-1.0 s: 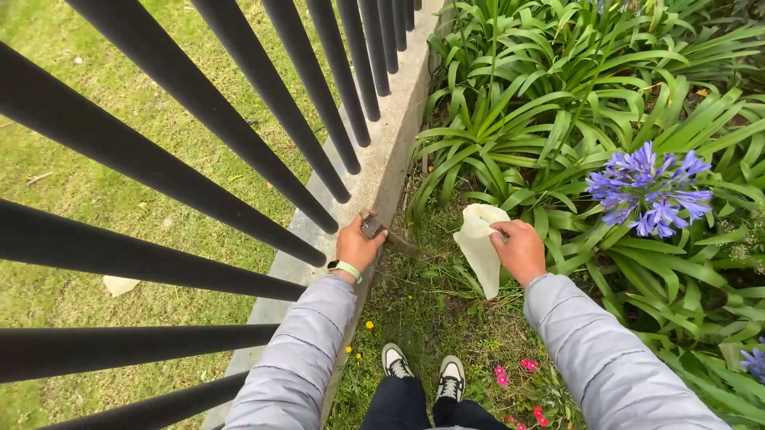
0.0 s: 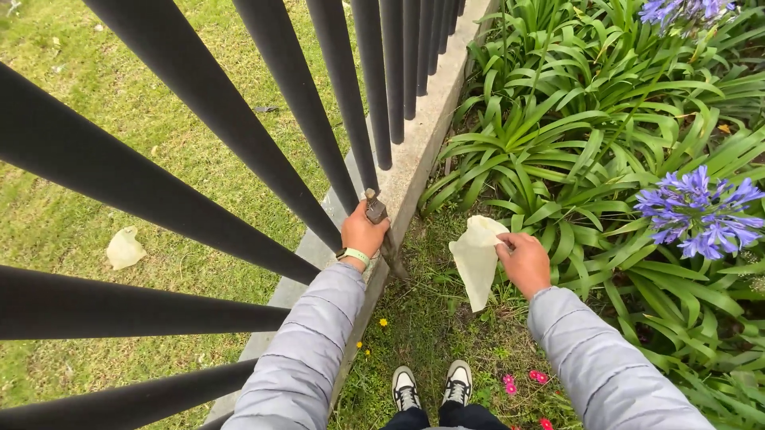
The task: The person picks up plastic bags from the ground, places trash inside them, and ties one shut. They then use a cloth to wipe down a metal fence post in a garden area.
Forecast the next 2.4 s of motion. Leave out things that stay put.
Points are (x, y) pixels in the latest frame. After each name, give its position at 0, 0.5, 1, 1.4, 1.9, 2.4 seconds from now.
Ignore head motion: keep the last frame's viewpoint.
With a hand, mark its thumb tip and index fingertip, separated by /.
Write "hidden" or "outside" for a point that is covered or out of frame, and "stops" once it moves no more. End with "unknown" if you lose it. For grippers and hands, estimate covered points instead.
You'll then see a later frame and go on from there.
brown wooden stick: (388, 245) (383, 234) (383, 227) (381, 206) (384, 193) (374, 197)
pale cream plastic bag: (477, 257) (478, 245) (458, 231) (437, 183) (385, 134) (364, 134)
left hand: (388, 221)/(374, 206) (384, 210)/(374, 194) (382, 203)/(370, 189) (376, 182)/(357, 176) (387, 172)/(368, 164) (375, 163)/(359, 163)
right hand: (499, 247)/(497, 241) (492, 239)/(492, 233) (469, 211)/(473, 205) (440, 161)/(444, 160) (374, 125)/(374, 122) (368, 161)/(368, 155)

